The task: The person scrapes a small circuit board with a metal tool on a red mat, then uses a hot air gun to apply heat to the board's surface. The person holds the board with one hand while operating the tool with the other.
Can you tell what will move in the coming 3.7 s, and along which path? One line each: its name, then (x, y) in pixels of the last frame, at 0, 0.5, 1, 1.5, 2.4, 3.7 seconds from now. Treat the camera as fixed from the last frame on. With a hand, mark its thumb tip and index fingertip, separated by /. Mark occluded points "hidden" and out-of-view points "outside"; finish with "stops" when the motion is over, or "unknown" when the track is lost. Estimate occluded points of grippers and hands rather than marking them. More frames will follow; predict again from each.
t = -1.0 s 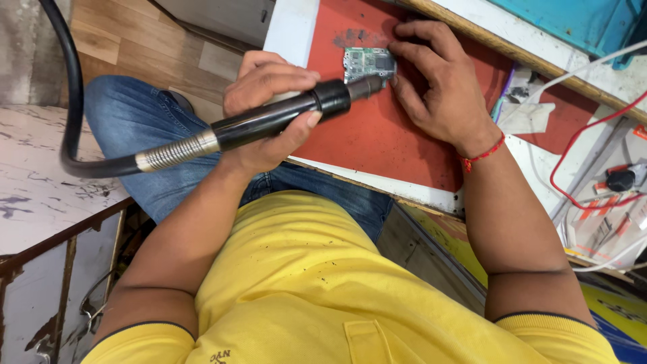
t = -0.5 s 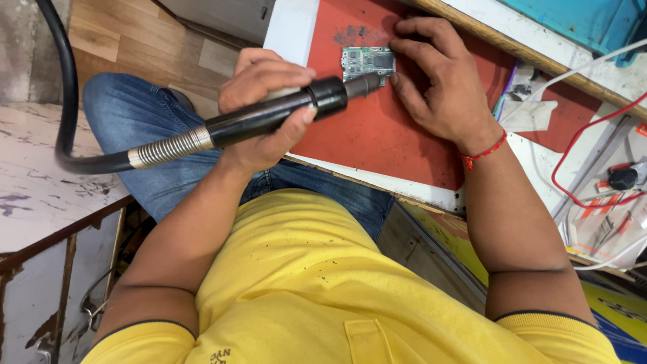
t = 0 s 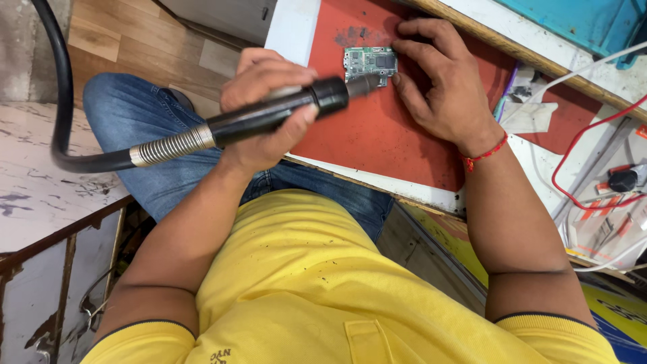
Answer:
left hand: (313, 109)/(304, 76) (305, 98)/(293, 68) (307, 92)/(295, 63) (306, 93)/(297, 64) (311, 95)/(299, 67) (311, 112)/(305, 81)
right hand: (398, 77)/(397, 47) (393, 80)/(391, 45) (391, 90)/(391, 44) (397, 86)/(392, 49) (399, 80)/(394, 48) (396, 78)/(397, 49)

